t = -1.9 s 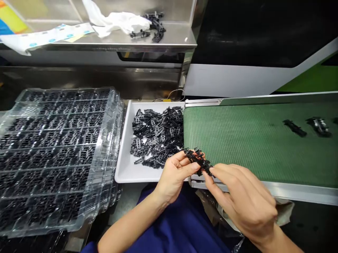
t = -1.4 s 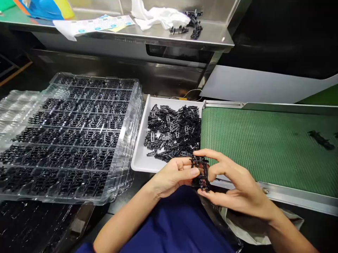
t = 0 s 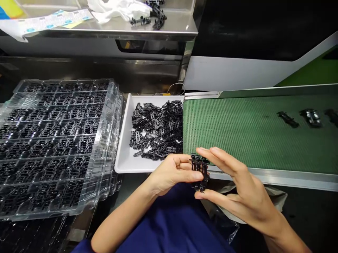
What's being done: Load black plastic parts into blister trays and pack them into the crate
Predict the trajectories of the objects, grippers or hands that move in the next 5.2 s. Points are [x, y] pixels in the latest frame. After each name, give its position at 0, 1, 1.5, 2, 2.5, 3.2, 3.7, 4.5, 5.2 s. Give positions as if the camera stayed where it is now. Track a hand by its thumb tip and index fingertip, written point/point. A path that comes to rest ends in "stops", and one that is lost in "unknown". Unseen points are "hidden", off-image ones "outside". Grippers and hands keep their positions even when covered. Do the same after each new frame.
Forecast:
stack of black plastic parts: [199, 172] [237, 142] [199, 161] [188, 163] [231, 155] [183, 150] [166, 154] [206, 150] [210, 145]
black plastic part: [288, 119] [272, 121] [206, 162] hidden hidden hidden hidden hidden hidden
black plastic part: [308, 117] [308, 117] [308, 117] [308, 117] [308, 113] [196, 153] [177, 155] hidden hidden
black plastic part: hidden hidden hidden hidden hidden [288, 116] [288, 116] [288, 116] [274, 113]
left hand: [206, 176]/[207, 166] [250, 142]/[240, 138] [209, 165]/[209, 158] [194, 166]/[198, 160] [242, 156]/[238, 152] [191, 151]/[190, 144] [170, 154]/[174, 146] [221, 154]/[216, 148] [222, 145]/[219, 141]
right hand: [201, 187]/[215, 148] [282, 125]/[274, 122] [205, 178]/[209, 166] [192, 180]/[191, 142] [304, 117]/[313, 112] [196, 162]/[196, 149] [182, 164]/[176, 149] [213, 169]/[219, 136] [274, 112]/[260, 114]

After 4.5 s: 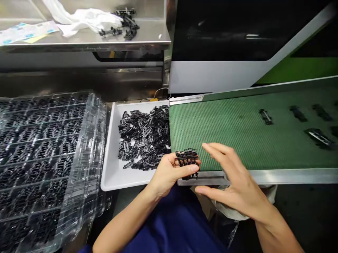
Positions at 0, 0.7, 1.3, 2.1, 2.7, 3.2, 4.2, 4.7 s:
stack of black plastic parts: [187, 163] [191, 158] [137, 171] [172, 161] [205, 152] [156, 176] [174, 182] [206, 170]
black plastic part: [266, 117] [250, 116] [146, 173] hidden hidden hidden hidden hidden
black plastic part: [318, 138] [318, 138] [318, 138] [318, 138] [320, 130] [224, 174] [176, 175] hidden
left hand: [201, 167]/[198, 158] [201, 158]/[200, 151] [145, 174]/[149, 162] [187, 161]/[184, 154] [223, 155]/[211, 149] [175, 186]/[174, 168] [188, 196]/[192, 182] [223, 173]/[219, 165]
right hand: [196, 182]/[198, 148] [251, 116]/[239, 118] [157, 180]/[147, 174] [197, 157]/[194, 151] [322, 136]/[323, 128] [235, 185]/[237, 170] [187, 186]/[184, 181] [288, 150]/[293, 142]

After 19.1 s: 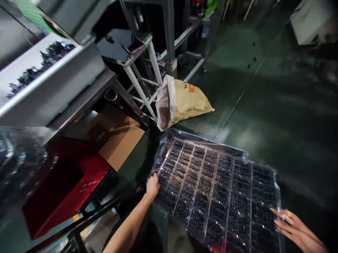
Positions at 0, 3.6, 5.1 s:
clear blister tray of black parts: [214, 193] [195, 167] [198, 169]
left hand: [160, 182]/[157, 178] [172, 154]/[170, 152] [177, 160]/[176, 159]

